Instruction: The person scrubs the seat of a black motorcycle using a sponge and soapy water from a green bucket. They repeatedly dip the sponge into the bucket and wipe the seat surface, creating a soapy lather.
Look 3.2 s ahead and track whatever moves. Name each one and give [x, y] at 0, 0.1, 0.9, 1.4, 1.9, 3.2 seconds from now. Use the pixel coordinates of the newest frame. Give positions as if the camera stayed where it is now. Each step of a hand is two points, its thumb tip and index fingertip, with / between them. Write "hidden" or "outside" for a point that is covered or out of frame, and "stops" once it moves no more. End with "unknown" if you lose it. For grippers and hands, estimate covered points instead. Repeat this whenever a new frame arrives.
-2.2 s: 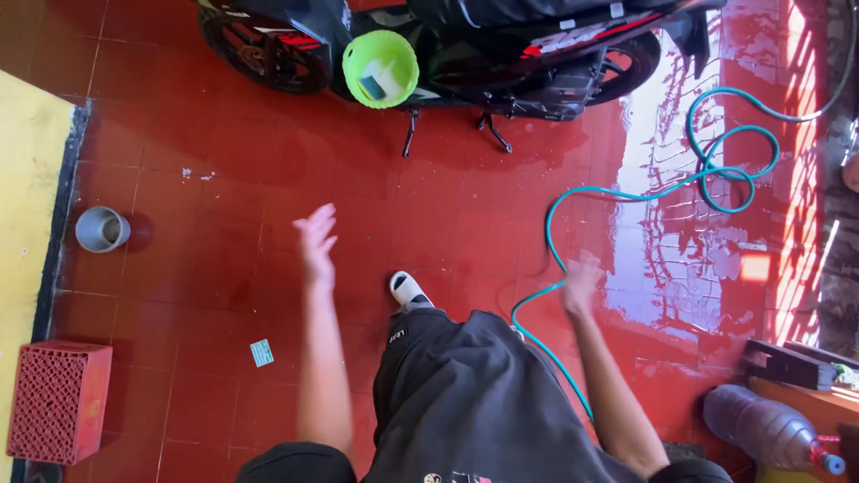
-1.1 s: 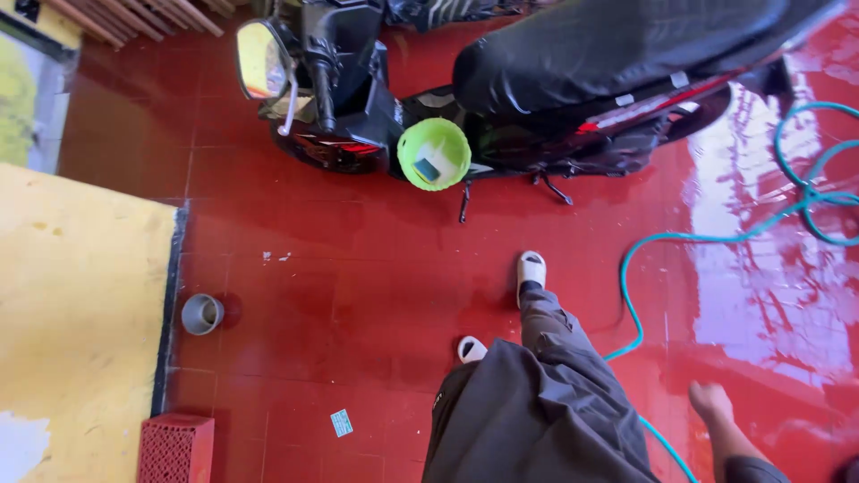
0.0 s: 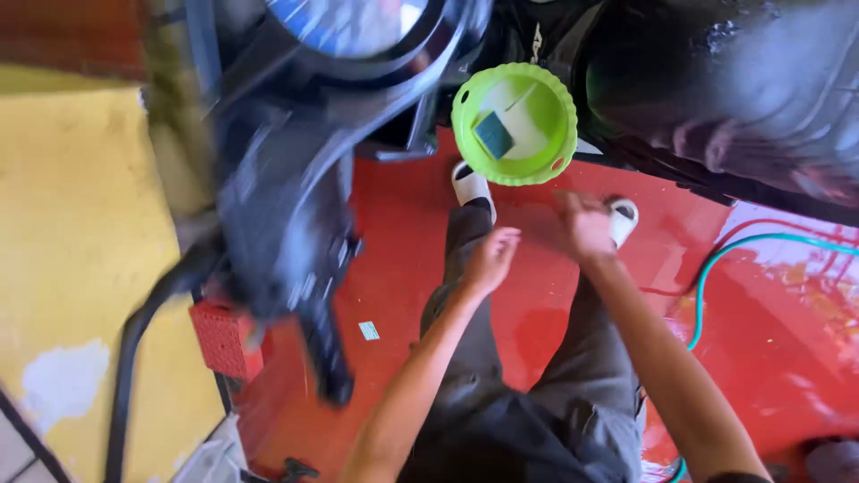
green and yellow sponge: [493, 136] [493, 136] [516, 113] [494, 82] [517, 76] [491, 76]
left hand: [518, 240]/[522, 231] [487, 230]/[489, 220] [492, 257]/[493, 245] [489, 267]/[491, 254] [425, 279]/[423, 270] [304, 158]/[290, 181]
right hand: [564, 210]/[567, 194] [528, 189]/[529, 170] [521, 133]/[526, 109] [511, 91]/[517, 67] [520, 78]/[534, 53] [479, 82]/[499, 58]

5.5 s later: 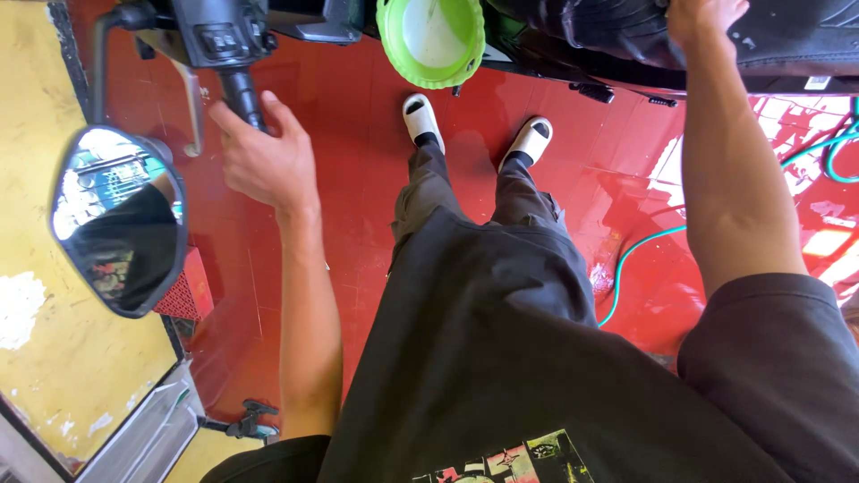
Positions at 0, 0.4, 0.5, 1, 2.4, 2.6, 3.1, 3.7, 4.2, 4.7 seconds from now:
left hand: [269, 97]/[224, 102] [255, 91]/[234, 107] [260, 102]/[232, 108] outside outside outside outside outside outside outside

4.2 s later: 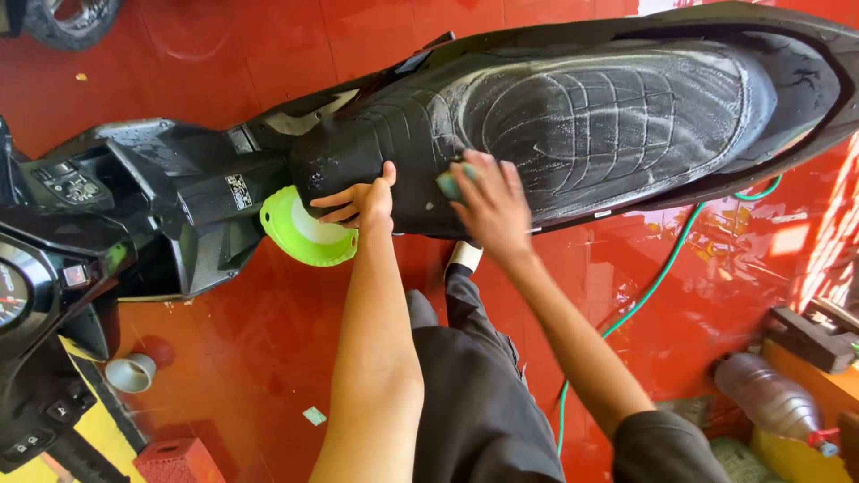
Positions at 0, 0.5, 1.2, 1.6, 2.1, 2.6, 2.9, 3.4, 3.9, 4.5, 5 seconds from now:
green and yellow sponge: [459, 181] [387, 113] [435, 203] [735, 83] [385, 199] [377, 198] [377, 198] [325, 196] [342, 245] [319, 245] [293, 264]
left hand: [390, 165]/[314, 206] [391, 179]/[317, 215] [369, 168]/[315, 218] [355, 163]/[315, 215] [369, 203]/[303, 226] [366, 199]/[304, 220] [341, 204]/[306, 219] [349, 194]/[316, 173] [352, 248]/[329, 238] [329, 234]/[315, 252] [294, 259]/[292, 257]
right hand: [456, 191]/[458, 157] [395, 129]/[403, 89] [438, 214]/[450, 171] [693, 99]/[745, 63] [404, 197]/[404, 154] [408, 170]/[419, 128] [413, 169]/[421, 130] [415, 167]/[421, 131] [423, 162]/[425, 128] [482, 152]/[476, 140] [418, 170]/[420, 136]

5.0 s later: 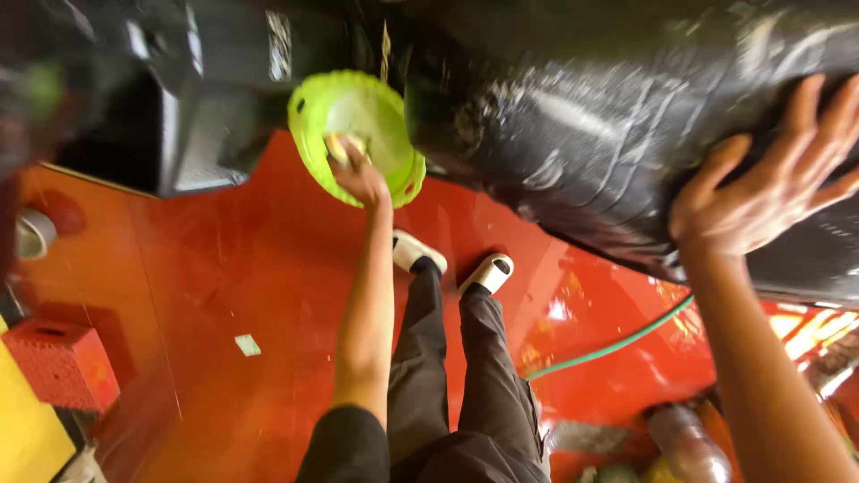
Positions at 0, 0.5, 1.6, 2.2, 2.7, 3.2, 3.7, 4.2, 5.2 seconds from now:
green and yellow sponge: [344, 149] [604, 99] [529, 75] [421, 54] [496, 95] [441, 114] [701, 124] [663, 140] [778, 223]
left hand: [350, 142]/[343, 136] [619, 111]/[613, 55] [547, 94]/[561, 40] [428, 53]/[418, 42] [521, 119]/[509, 77] [452, 126]/[432, 108] [661, 54]/outside [661, 66]/[654, 28] [646, 74]/[640, 39]
right hand: [738, 130]/[808, 76] [729, 150]/[796, 99] [739, 150]/[831, 85] [739, 144]/[828, 83] [758, 131]/[842, 74] [751, 136]/[836, 78] [820, 121]/outside [670, 177]/[702, 124] [834, 218]/[847, 217]

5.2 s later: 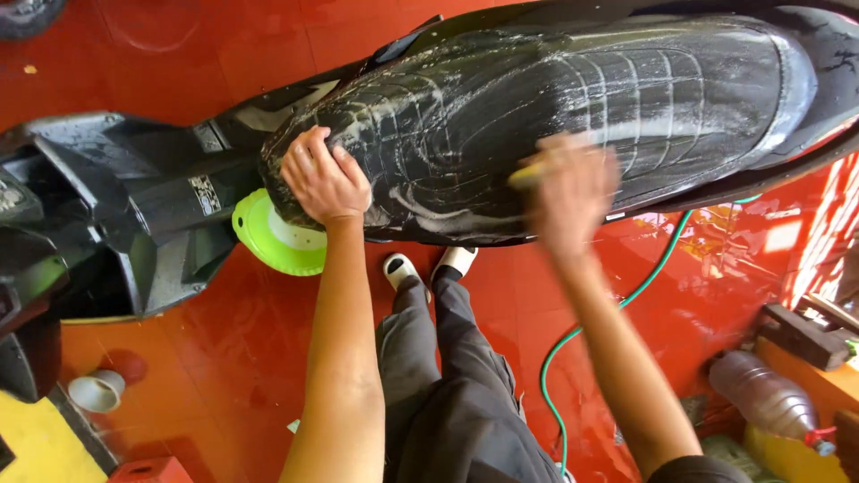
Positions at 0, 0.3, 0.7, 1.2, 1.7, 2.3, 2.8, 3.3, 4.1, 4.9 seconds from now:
green and yellow sponge: [540, 174] [772, 100] [737, 135] [663, 77] [660, 185] [407, 190] [652, 192] [589, 141] [493, 65] [400, 120]
left hand: [339, 144]/[331, 127] [338, 144]/[331, 131] [343, 146]/[336, 132] [342, 147]/[333, 132] [341, 154]/[332, 134] [356, 151]/[345, 128] [359, 155]/[349, 133] [354, 156]/[344, 134] [336, 173]/[325, 153] [337, 169]/[326, 144]
right hand: [550, 158]/[553, 155] [800, 72]/[755, 91] [778, 118]/[748, 81] [628, 78]/[655, 48] [638, 181]/[662, 155] [391, 204]/[395, 171] [626, 186]/[679, 174] [582, 92]/[601, 69] [493, 52]/[512, 84] [383, 125]/[386, 90]

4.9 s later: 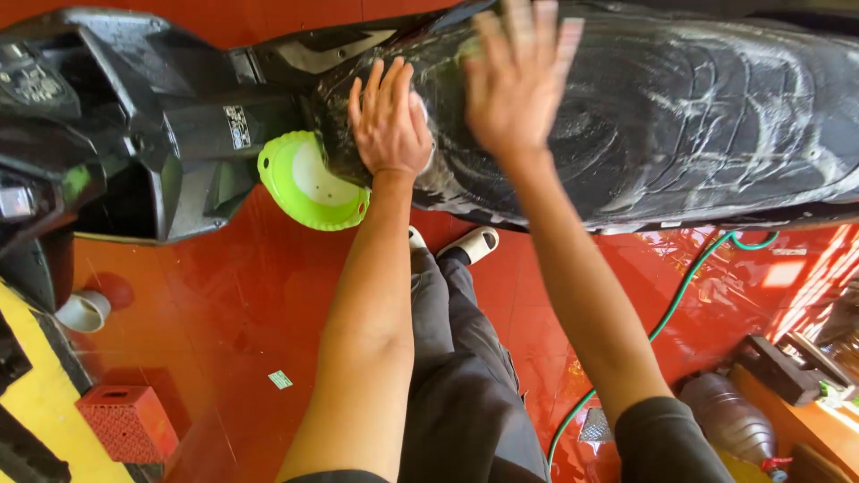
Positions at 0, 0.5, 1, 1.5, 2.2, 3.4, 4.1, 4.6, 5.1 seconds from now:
green and yellow sponge: [490, 56] [519, 79] [548, 102] [575, 123] hidden [543, 197] [540, 233] [505, 220] [761, 145]
left hand: [414, 95]/[408, 65] [449, 77]/[429, 54] unknown
right hand: [479, 54]/[492, 15] [443, 182]/[418, 165] [441, 198]/[426, 184] [557, 139]/[580, 107] [739, 83]/[789, 64] [537, 201]/[549, 175] [541, 244]/[570, 227] [504, 238]/[525, 212] [719, 155]/[771, 149]

